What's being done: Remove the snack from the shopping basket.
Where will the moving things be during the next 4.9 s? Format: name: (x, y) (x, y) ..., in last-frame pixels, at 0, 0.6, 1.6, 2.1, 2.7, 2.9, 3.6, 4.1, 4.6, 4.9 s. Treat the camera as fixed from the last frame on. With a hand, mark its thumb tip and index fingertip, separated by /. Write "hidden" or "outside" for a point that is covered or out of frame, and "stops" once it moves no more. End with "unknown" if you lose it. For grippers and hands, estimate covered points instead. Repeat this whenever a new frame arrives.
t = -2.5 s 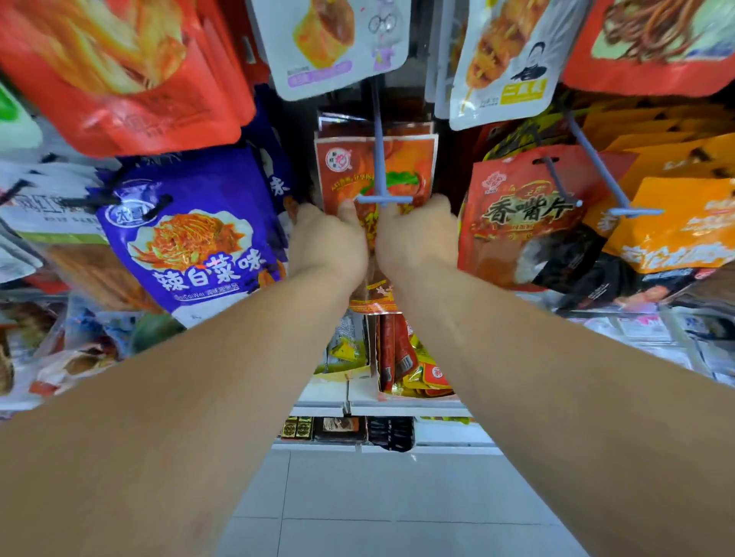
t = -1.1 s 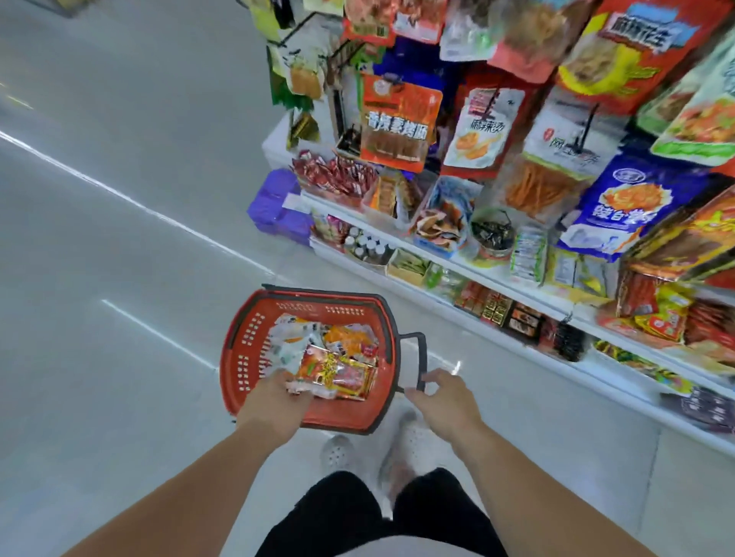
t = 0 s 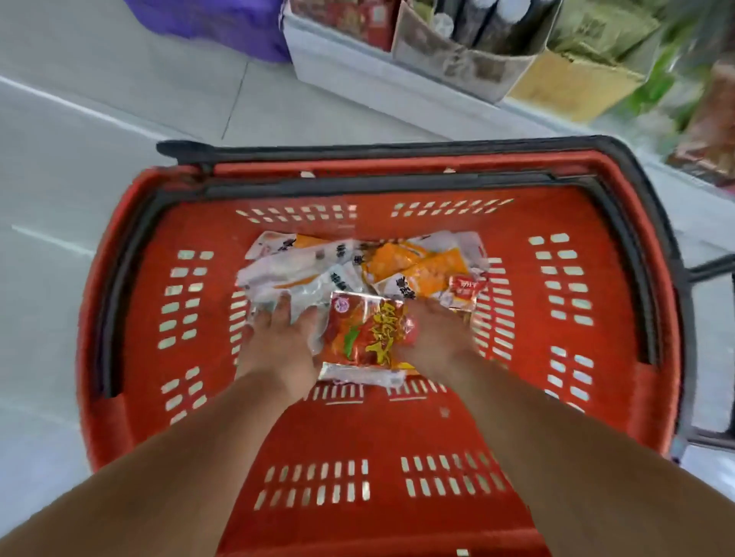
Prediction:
red and yellow snack packet: (370, 331) (387, 340) (428, 307) (454, 309) (446, 308) (440, 308) (436, 308) (436, 304) (470, 359) (655, 426)
bunch of white and orange snack packets: (310, 312) (326, 329) (324, 343) (331, 357) (333, 367) (335, 370) (345, 388) (323, 384) (311, 484) outside
white packet with green label: hidden hidden hidden hidden hidden hidden hidden (329, 375) (311, 503) hidden
left hand: (318, 352)/(315, 298) (336, 342)/(306, 282) (324, 364)/(303, 318) (357, 383)/(363, 336) (363, 385)/(359, 346) (360, 392)/(362, 353) (346, 407)/(354, 365) (341, 387)/(337, 357) (366, 525)/(346, 448) unknown
right hand: (389, 347)/(403, 296) (409, 343)/(407, 333) (431, 317)/(439, 308) (459, 316)/(470, 312) (454, 321)/(466, 316) (446, 321)/(457, 317) (437, 322)/(451, 317) (437, 317)/(445, 316) (507, 401)/(520, 382) unknown

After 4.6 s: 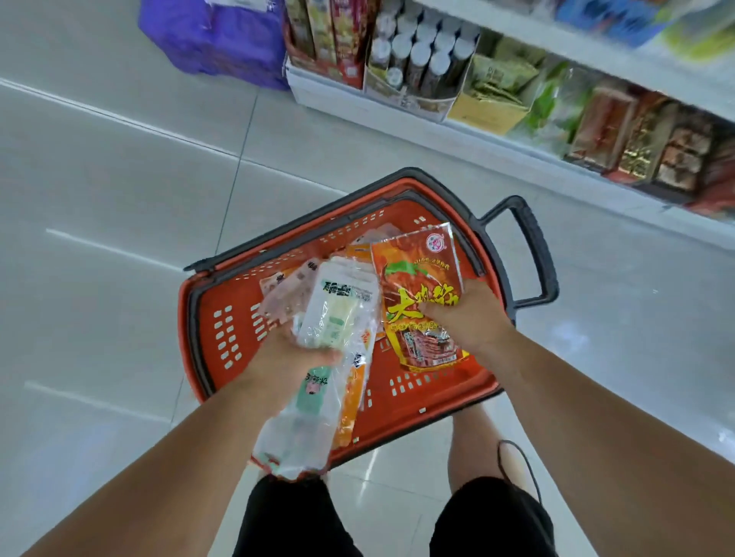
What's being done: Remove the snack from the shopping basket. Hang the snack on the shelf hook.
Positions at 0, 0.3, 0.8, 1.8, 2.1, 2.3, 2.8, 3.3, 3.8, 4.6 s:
red and yellow snack packet: (420, 299) (526, 330) hidden hidden hidden hidden hidden hidden outside outside
bunch of white and orange snack packets: (322, 365) (341, 402) hidden hidden hidden hidden hidden hidden outside outside
white packet with green label: (322, 356) (337, 391) hidden hidden hidden hidden hidden hidden outside outside
left hand: (348, 362)/(338, 334) (380, 397)/(366, 343) unknown
right hand: (420, 306)/(428, 297) (518, 332)/(535, 329) unknown

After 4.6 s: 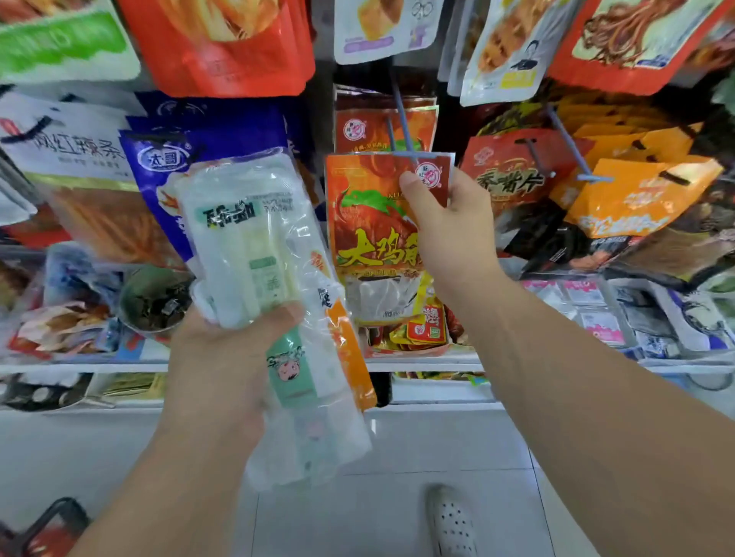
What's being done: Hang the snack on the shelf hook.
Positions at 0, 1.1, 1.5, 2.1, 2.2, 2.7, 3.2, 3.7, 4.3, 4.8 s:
red and yellow snack packet: (385, 239) (381, 192) (376, 188) (375, 186) (379, 194) (404, 291) (392, 361) (374, 311) (403, 247) (386, 237)
bunch of white and orange snack packets: (281, 322) (293, 305) (302, 310) (298, 326) (300, 332) (293, 335) (327, 345) (337, 343) (292, 345) (286, 338)
white packet with green label: (276, 316) (291, 303) (297, 306) (295, 323) (297, 329) (292, 329) (327, 343) (334, 337) (292, 340) (284, 327)
left hand: (303, 307)/(274, 279) (316, 301)/(291, 268) (322, 305)/(298, 266) (320, 319)/(297, 282) (323, 323)/(299, 286) (317, 324)/(288, 296) (348, 329)/(317, 301) (370, 338)/(355, 296) (311, 317)/(282, 302) (304, 319)/(271, 289)
right hand: (409, 172)/(396, 177) (399, 130)/(408, 147) (398, 151)/(410, 165) (408, 163)/(405, 158) (410, 162)/(401, 160) (436, 265)/(428, 267) (405, 293)/(370, 326) (370, 327)/(375, 283) (415, 237)/(412, 222) (409, 173)/(396, 179)

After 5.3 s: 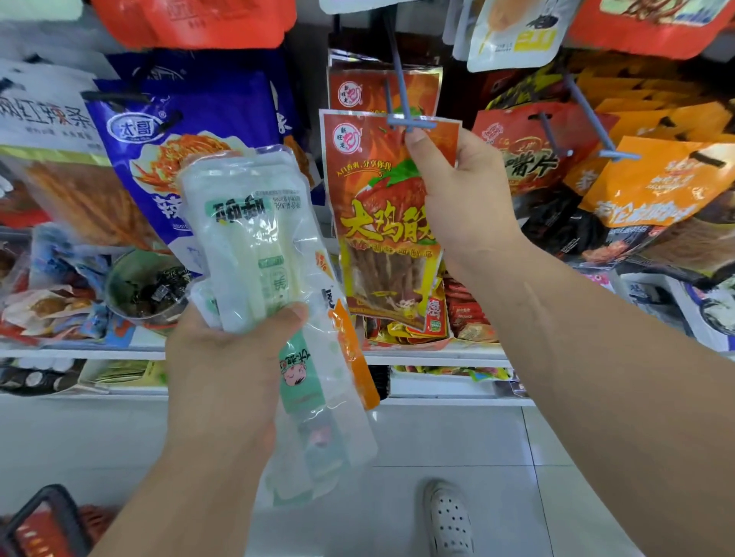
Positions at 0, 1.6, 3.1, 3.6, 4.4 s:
red and yellow snack packet: (388, 218) (377, 172) (379, 201) stops
bunch of white and orange snack packets: (281, 325) (266, 327) hidden hidden hidden
white packet with green label: (281, 316) (258, 320) hidden hidden hidden
left hand: (306, 305)/(275, 273) (289, 315)/(254, 266) unknown
right hand: (418, 131)/(399, 139) (397, 134)/(416, 152) unknown

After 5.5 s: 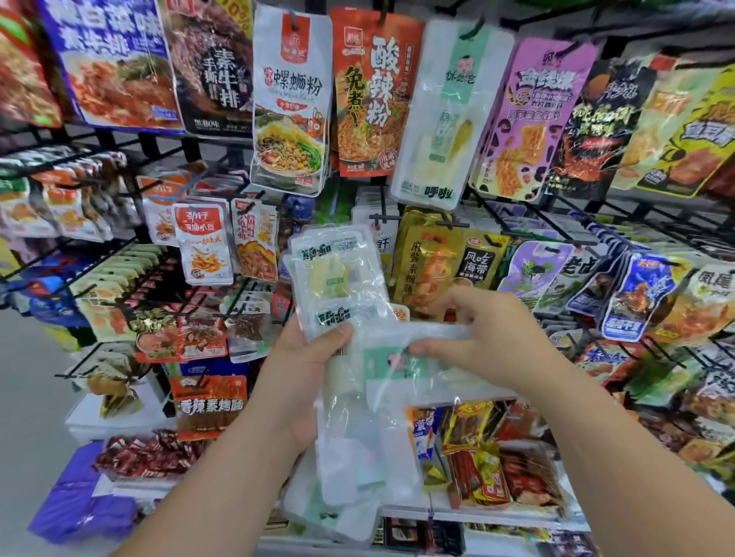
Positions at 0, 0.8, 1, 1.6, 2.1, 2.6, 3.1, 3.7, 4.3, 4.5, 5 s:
bunch of white and orange snack packets: (348, 385) (313, 382) (281, 360) (340, 221) (335, 220) (335, 226) (325, 256) (297, 261) (297, 290) (299, 297) (306, 303)
white packet with green label: (431, 362) (414, 269) (397, 263) (486, 122) (466, 123) (456, 122) (464, 104) stops
white packet with green label: (362, 425) (328, 435) (297, 403) (364, 252) (355, 249) (355, 255) (354, 286) (366, 259) (355, 282) (358, 283) (369, 284)
left hand: (353, 328)/(346, 299) (313, 333)/(304, 306) (268, 302)/(259, 270) (331, 159)/(310, 124) (326, 162)/(309, 126) (329, 168)/(315, 134) (324, 202)/(305, 167) (321, 220)/(295, 176) (320, 247)/(316, 210) (316, 231)/(311, 207) (330, 257)/(308, 216)
right hand: (408, 348)/(434, 319) (421, 220)/(414, 228) (409, 217)/(400, 225) (518, 46)/(527, 108) (496, 66)/(520, 109) (481, 77)/(489, 120) (325, 245)/(377, 184) (367, 235)/(380, 198) (359, 267)/(355, 265) (362, 266)/(361, 271) (373, 265)/(372, 268)

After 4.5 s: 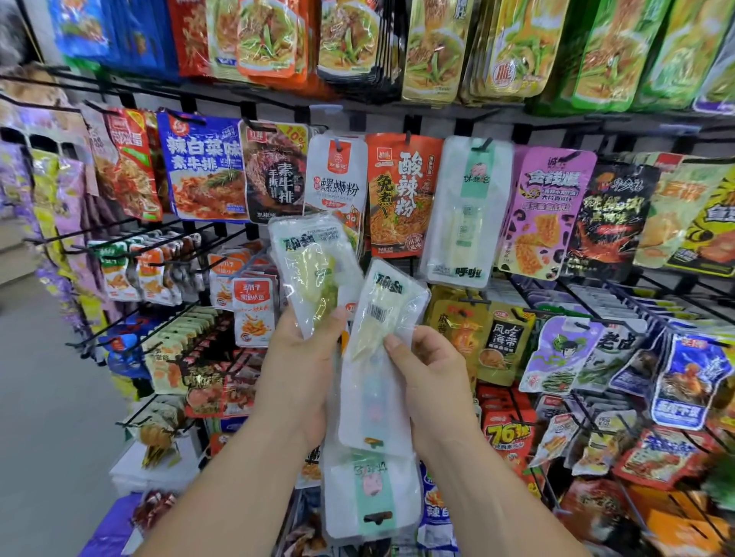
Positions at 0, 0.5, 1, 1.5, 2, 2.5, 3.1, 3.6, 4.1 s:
bunch of white and orange snack packets: (330, 368) (335, 373) (348, 390) (329, 362) (335, 368) (346, 349) (347, 334) (342, 334) (348, 388)
white packet with green label: (381, 357) (391, 359) (397, 365) (392, 348) (465, 316) (480, 221) (473, 222) (470, 216) (491, 212)
left hand: (347, 309)/(344, 289) (358, 332)/(341, 295) (357, 347)/(340, 306) (332, 322)/(311, 293) (337, 324)/(319, 289) (344, 317)/(324, 287) (346, 304)/(330, 270) (341, 305)/(326, 271) (351, 351)/(333, 306)
right hand: (387, 340)/(386, 344) (398, 339)/(395, 343) (404, 348)/(387, 324) (414, 391)/(380, 346) (478, 295)/(461, 301) (495, 162)/(491, 190) (494, 169)/(504, 189) (486, 180)/(496, 200) (416, 298)/(443, 271)

